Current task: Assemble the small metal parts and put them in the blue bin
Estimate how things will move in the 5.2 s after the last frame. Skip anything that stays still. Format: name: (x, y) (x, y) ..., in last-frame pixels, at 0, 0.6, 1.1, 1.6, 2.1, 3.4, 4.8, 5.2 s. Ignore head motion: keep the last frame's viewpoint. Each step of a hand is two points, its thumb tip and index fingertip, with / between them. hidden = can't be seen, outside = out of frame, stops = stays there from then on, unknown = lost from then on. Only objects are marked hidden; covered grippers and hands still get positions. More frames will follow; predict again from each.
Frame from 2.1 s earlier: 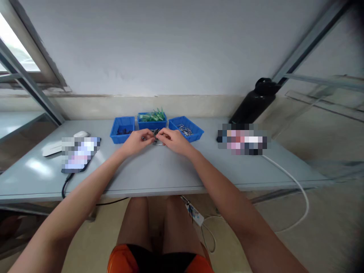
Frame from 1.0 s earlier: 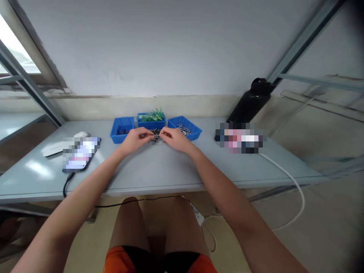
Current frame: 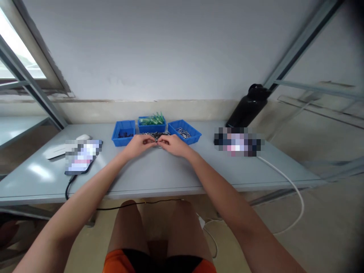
right hand: (158, 143)/(157, 146) (157, 139)/(159, 143) (161, 138)/(160, 141) (160, 143)/(158, 146) (161, 135)/(160, 138) (162, 134)/(161, 137) (171, 130)/(167, 130) (163, 145)/(160, 145)

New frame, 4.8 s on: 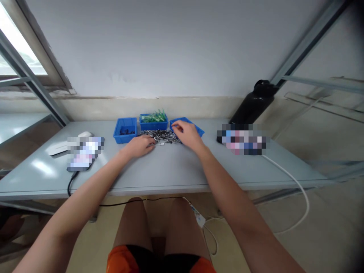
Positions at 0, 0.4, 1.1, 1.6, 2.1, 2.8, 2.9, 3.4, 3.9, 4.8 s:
left hand: (153, 146)/(155, 145) (154, 147)/(154, 147) (152, 146)/(153, 148) (156, 138)/(152, 145) (155, 139)/(155, 142) (154, 134)/(154, 136) (156, 136)/(157, 137) (156, 140)/(158, 141) (157, 145)/(157, 147) (155, 137)/(156, 139)
right hand: (173, 128)/(170, 128) (165, 144)/(162, 144) (166, 140)/(164, 141) (166, 142)/(164, 144) (166, 141)/(164, 142) (160, 140)/(160, 145) (159, 140)/(159, 145) (158, 140)/(159, 144) (159, 141)/(160, 145) (159, 143)/(157, 145)

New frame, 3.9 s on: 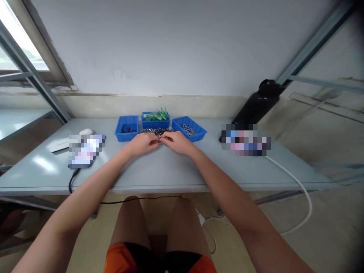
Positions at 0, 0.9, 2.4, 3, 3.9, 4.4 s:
left hand: (158, 144)/(158, 146) (157, 136)/(157, 137) (156, 134)/(157, 135) (157, 142)/(159, 144) (156, 134)/(158, 134) (155, 138)/(156, 139)
right hand: (161, 140)/(162, 144) (161, 142)/(159, 144) (162, 139)/(161, 141) (162, 134)/(162, 137) (162, 139)/(161, 141) (165, 132)/(165, 135)

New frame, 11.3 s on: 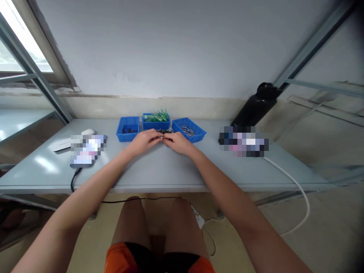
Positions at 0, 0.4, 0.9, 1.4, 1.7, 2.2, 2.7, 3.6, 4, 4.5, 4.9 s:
left hand: (161, 140)/(163, 138) (158, 139)/(159, 137) (158, 138)/(158, 138) (155, 136)/(156, 137) (158, 138)/(159, 138) (156, 137)/(157, 139) (155, 132)/(156, 134) (154, 137)/(156, 136) (153, 143)/(156, 142) (153, 148)/(155, 149) (155, 158)/(158, 152)
right hand: (162, 140)/(162, 145) (160, 139)/(161, 141) (163, 137)/(163, 140) (164, 135)/(164, 138) (161, 143)/(161, 146) (165, 132)/(163, 136) (166, 132)/(164, 135) (181, 124)/(178, 126) (176, 128)/(172, 128) (163, 141)/(163, 142) (161, 142)/(159, 143)

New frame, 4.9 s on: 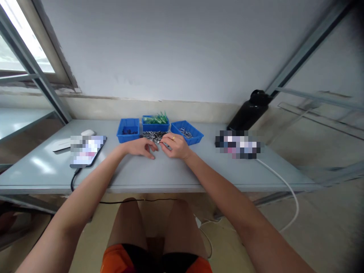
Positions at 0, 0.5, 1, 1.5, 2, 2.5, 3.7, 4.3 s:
small metal link assembly: (160, 143) (158, 141) (158, 137) (159, 138) (159, 137) (160, 135) (160, 140) (160, 138)
left hand: (154, 159)/(157, 153) (155, 142)/(155, 143) (158, 136)/(159, 137) (159, 142)/(158, 141) (154, 139)/(156, 140) (154, 135)/(155, 137) (158, 141)/(159, 141) (155, 138)/(156, 139)
right hand: (161, 144)/(159, 144) (161, 143)/(161, 145) (159, 141)/(158, 142) (159, 140)/(159, 143) (163, 136)/(163, 139) (165, 134)/(165, 138) (161, 140)/(162, 145) (163, 138)/(162, 143)

